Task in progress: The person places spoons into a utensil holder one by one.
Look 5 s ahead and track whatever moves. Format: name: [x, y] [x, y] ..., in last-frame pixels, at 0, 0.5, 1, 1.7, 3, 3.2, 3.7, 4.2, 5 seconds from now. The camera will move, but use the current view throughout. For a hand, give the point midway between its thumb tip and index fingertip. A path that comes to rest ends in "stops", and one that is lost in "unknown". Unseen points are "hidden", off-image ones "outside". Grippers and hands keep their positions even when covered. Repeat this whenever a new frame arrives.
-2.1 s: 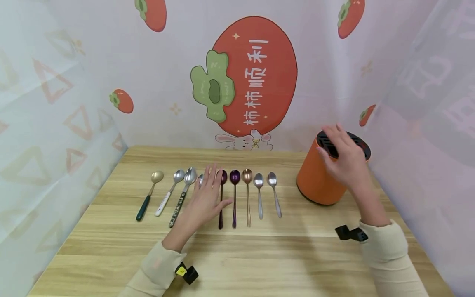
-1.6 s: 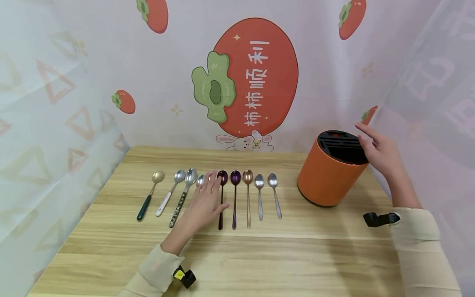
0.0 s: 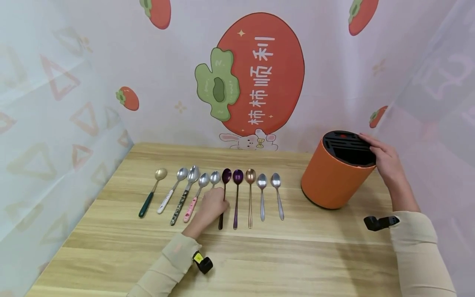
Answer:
dark maroon spoon: [224, 198] [225, 197] [229, 191] [247, 179] [331, 133] [346, 122] [374, 118] [370, 132] [361, 140]
left hand: [219, 205] [217, 205] [226, 199] [245, 189] [329, 143] [344, 133] [371, 126] [366, 138] [361, 144]

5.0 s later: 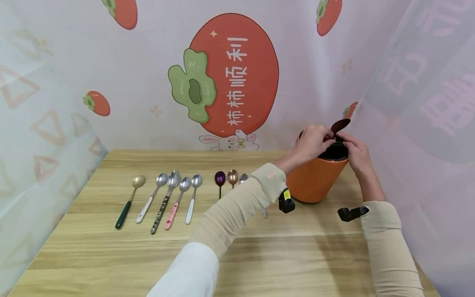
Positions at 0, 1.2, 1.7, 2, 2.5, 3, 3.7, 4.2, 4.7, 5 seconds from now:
purple spoon: [220, 192] [220, 192] [220, 192] [220, 192] [220, 192] [215, 201] [217, 200] [217, 199] [224, 192] [230, 189]
left hand: [334, 139] [275, 140] [252, 158] [239, 168] [226, 183] [214, 198] [213, 200] [215, 200] [226, 191] [230, 188]

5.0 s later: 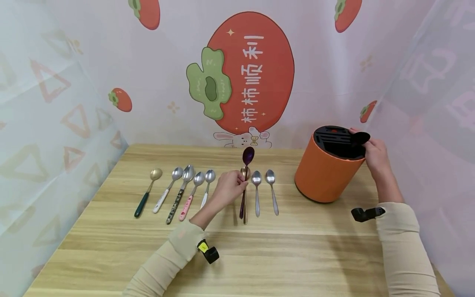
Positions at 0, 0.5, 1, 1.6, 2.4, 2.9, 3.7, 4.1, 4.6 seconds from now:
purple spoon: [245, 181] [257, 171] [280, 159] [313, 138] [354, 116] [355, 124] [352, 131] [363, 142] [363, 142]
left hand: [243, 184] [255, 175] [279, 163] [311, 143] [350, 122] [353, 128] [347, 142] [339, 140] [316, 139]

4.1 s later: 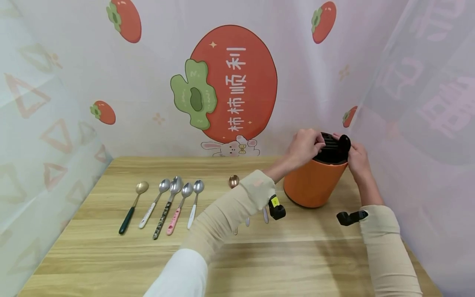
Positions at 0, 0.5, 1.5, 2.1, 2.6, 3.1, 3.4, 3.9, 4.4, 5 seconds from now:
copper spoon: [234, 183] [234, 183] [234, 183] [234, 183] [233, 203] [232, 204] [232, 202] [233, 196] [239, 190] [250, 179]
left hand: [322, 145] [300, 145] [252, 171] [234, 188] [233, 200] [231, 201] [229, 200] [229, 196] [238, 188] [249, 180]

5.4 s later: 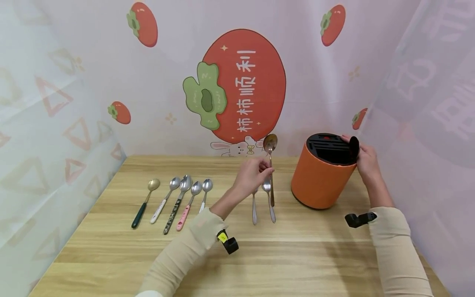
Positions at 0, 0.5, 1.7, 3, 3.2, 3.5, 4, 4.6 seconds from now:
copper spoon: [271, 169] [287, 156] [337, 121] [336, 143] hidden hidden hidden hidden
left hand: [270, 171] [285, 157] [336, 123] [332, 145] [326, 143] [315, 142] [285, 154] [261, 178]

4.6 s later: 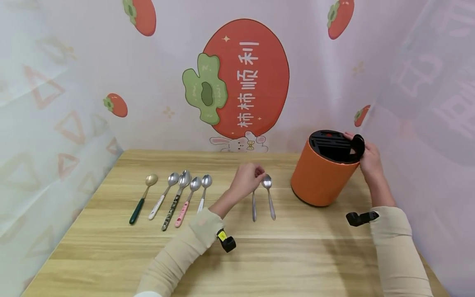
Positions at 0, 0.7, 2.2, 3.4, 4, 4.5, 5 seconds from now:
plain silver spoon: [254, 200] [246, 197] [258, 191] [290, 165] [320, 147] [346, 125] [351, 139]
left hand: [262, 175] [251, 194] [255, 191] [286, 164] [310, 148] [335, 128] [342, 141]

